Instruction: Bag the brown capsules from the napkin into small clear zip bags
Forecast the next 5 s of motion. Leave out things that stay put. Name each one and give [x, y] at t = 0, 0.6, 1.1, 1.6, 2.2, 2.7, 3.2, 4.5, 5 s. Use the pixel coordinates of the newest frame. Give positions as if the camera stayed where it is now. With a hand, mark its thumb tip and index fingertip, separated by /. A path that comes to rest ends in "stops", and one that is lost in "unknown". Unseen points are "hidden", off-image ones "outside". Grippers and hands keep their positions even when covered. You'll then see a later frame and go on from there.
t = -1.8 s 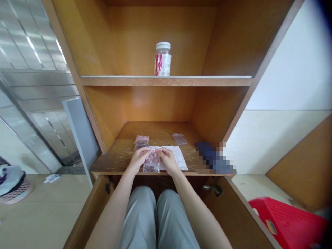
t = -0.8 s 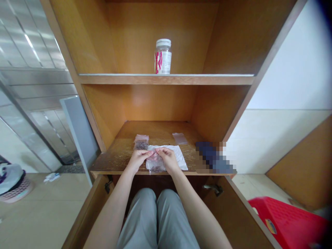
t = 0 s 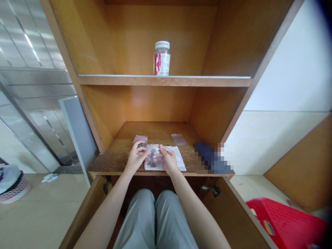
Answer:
small clear zip bag filled with brown capsules: [154, 156] [140, 132] [141, 140] stops
small clear zip bag: [178, 139] [178, 139] [178, 139] [178, 139] [178, 139] [178, 139] [177, 138] [158, 141] [155, 149]
left hand: [149, 151]/[148, 142] [142, 130]/[141, 126] [144, 139]/[142, 134] [138, 131]/[136, 127] [148, 149]/[149, 150] [150, 149]/[150, 152] [149, 149]/[149, 152] [144, 143]/[145, 145] [150, 146]/[152, 151]
right hand: [161, 147]/[157, 149] [160, 148]/[157, 148] [159, 148]/[156, 149] [151, 156]/[147, 155] [150, 157]/[144, 157] [176, 139]/[178, 138] [176, 141]/[179, 140] [156, 155]/[155, 155] [161, 150]/[159, 151]

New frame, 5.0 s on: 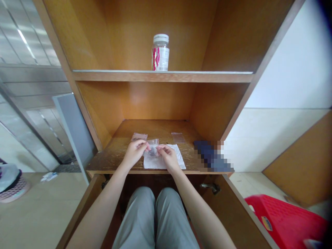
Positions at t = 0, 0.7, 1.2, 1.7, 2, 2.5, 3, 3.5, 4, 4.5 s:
small clear zip bag: [153, 147] [152, 147] [155, 148] [157, 147] [158, 148] [154, 149] [153, 150] [149, 152] [148, 151] [144, 149]
left hand: [148, 145]/[150, 149] [154, 149]/[155, 153] [157, 153]/[155, 155] [157, 152]/[158, 154] [160, 154]/[162, 155] [157, 159]/[159, 141] [155, 156]/[156, 144] [152, 156]/[150, 145] [151, 155]/[148, 146] [147, 152]/[145, 146]
right hand: [159, 148]/[158, 149] [154, 153]/[153, 150] [157, 151]/[155, 153] [159, 150]/[160, 152] [158, 150]/[160, 150] [158, 151]/[155, 148] [159, 151]/[155, 153] [153, 153]/[152, 153] [157, 153]/[153, 151] [159, 149]/[157, 151]

